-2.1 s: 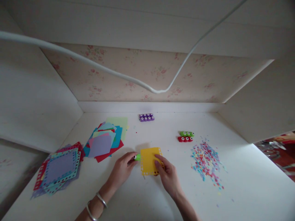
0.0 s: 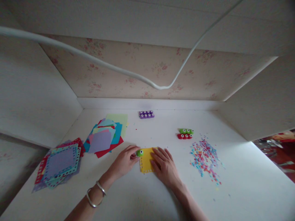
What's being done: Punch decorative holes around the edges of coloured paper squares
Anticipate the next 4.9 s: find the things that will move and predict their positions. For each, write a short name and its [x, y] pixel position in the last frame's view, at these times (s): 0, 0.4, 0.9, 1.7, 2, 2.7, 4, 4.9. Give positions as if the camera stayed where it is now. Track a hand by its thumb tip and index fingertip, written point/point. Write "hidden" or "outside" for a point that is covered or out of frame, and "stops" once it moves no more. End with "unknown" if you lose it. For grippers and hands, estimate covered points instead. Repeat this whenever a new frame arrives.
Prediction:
yellow paper square: [149, 160] [149, 160] [149, 160] [149, 160] [149, 160] [149, 160] [147, 159] [159, 157]
green craft punch: [140, 153] [141, 153] [142, 154] [139, 164] [152, 155] [181, 130] stops
purple craft punch: [152, 115] [152, 115] [152, 115] [152, 115] [152, 115] [152, 115] [138, 158] [139, 157]
left hand: [138, 157]/[142, 150] [142, 150]/[143, 152] [141, 150]/[141, 153] [137, 164]/[140, 152] [140, 165]/[139, 154] [136, 164]/[138, 160] [134, 164]/[135, 153] [138, 160]/[138, 154]
right hand: [154, 161]/[150, 154] [154, 161]/[150, 154] [154, 161]/[150, 154] [142, 167]/[135, 159] [155, 155]/[152, 153] [178, 129]/[178, 127] [140, 160]/[137, 148] [161, 153]/[161, 147]

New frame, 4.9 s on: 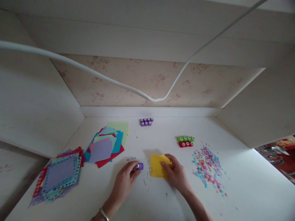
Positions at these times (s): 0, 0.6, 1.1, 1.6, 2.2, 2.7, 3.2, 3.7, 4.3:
yellow paper square: [160, 166] [154, 172] [153, 173] [153, 175] [153, 174] [151, 178] stops
right hand: [162, 162]/[162, 155] [156, 166]/[158, 156] [155, 166]/[158, 156] [154, 169]/[156, 158] [153, 170]/[155, 160] [155, 176]/[151, 165] [154, 178]/[150, 169] stops

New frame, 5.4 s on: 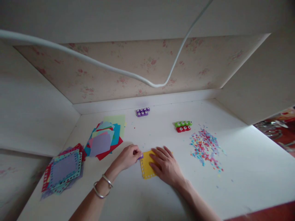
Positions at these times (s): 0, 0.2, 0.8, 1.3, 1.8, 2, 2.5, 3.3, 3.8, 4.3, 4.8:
yellow paper square: [149, 165] [149, 165] [149, 165] [149, 165] [149, 165] [149, 165] [149, 165] [147, 165] [151, 161] [151, 163] [150, 159]
purple craft punch: [140, 157] [132, 157] [140, 166] [177, 126] [187, 119] stops
purple craft punch: [146, 114] [146, 114] [146, 114] [146, 114] [146, 114] [146, 114] [145, 113] [137, 154] [135, 155] [136, 157] [138, 161]
left hand: [140, 153]/[139, 157] [133, 153]/[133, 158] [138, 166]/[140, 156] [135, 167]/[136, 160] [135, 166]/[137, 162] [135, 167]/[138, 163] [135, 167]/[139, 163] [135, 160]/[138, 151] [134, 158]/[136, 152] [134, 160]/[136, 154] [135, 164]/[137, 158]
right hand: [152, 164]/[149, 156] [152, 164]/[149, 157] [147, 171]/[141, 160] [178, 127]/[178, 125] [187, 119]/[188, 118] [185, 115]/[187, 113] [143, 115]/[143, 111] [147, 160]/[147, 146] [153, 174]/[150, 163] [158, 173]/[150, 171] [158, 167]/[148, 162]

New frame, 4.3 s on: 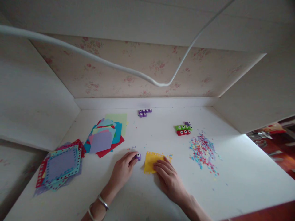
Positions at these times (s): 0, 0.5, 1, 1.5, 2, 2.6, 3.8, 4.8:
yellow paper square: [154, 163] [153, 159] [152, 158] [150, 156] stops
purple craft punch: [138, 157] [139, 160] [140, 160] [141, 163] [141, 164] [141, 164] [143, 166] [151, 167]
left hand: [136, 159]/[138, 153] [137, 163]/[140, 157] [137, 162]/[140, 156] [140, 166]/[143, 160] [139, 166]/[143, 160] [139, 166]/[143, 160] [143, 163]/[141, 165] [150, 171]/[149, 159]
right hand: [160, 173]/[152, 170] [160, 168]/[151, 162] [159, 166]/[150, 161] [152, 172]/[147, 161] [153, 166]/[148, 159] [153, 165]/[148, 159] [153, 166]/[148, 159] [151, 173]/[147, 168]

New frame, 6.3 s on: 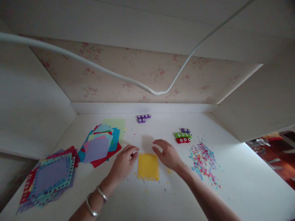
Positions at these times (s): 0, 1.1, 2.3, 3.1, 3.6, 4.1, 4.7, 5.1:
yellow paper square: [148, 166] [155, 162] [147, 164] stops
purple craft punch: [140, 121] [130, 153] [138, 170] [139, 170] [139, 171] [139, 170] [125, 173] [134, 178]
left hand: [136, 152]/[139, 152] [130, 155]/[133, 152] [136, 173]/[142, 163] [136, 173]/[141, 166] [141, 168]/[142, 166] [140, 167]/[139, 170] [127, 175]/[129, 169] [134, 181]/[133, 169]
right hand: [155, 146]/[153, 143] [158, 163]/[156, 158] [154, 167]/[152, 157] [151, 171]/[147, 164] [151, 171]/[148, 164] [152, 171]/[148, 164] [152, 171]/[148, 164] [151, 179]/[147, 167]

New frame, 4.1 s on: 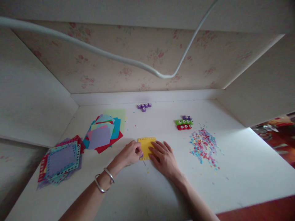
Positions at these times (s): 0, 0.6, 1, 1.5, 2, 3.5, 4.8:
yellow paper square: [147, 149] [147, 149] [147, 149] [147, 149] [147, 149] [147, 149] [163, 140]
purple craft punch: [141, 155] [128, 157] [135, 162] [146, 166] [185, 116] [182, 118] [182, 118]
purple craft punch: [143, 110] [143, 110] [143, 110] [143, 110] [143, 110] [143, 110] [142, 125]
left hand: [141, 152]/[140, 155] [129, 159]/[131, 154] [136, 164]/[135, 153] [144, 169]/[145, 159] [135, 166]/[138, 160] [135, 155]/[138, 156] [142, 127]/[144, 125]
right hand: [153, 156]/[149, 149] [153, 155]/[149, 150] [151, 162]/[148, 152] [148, 168]/[145, 168] [187, 114]/[187, 115] [174, 132]/[172, 132] [167, 142]/[165, 138]

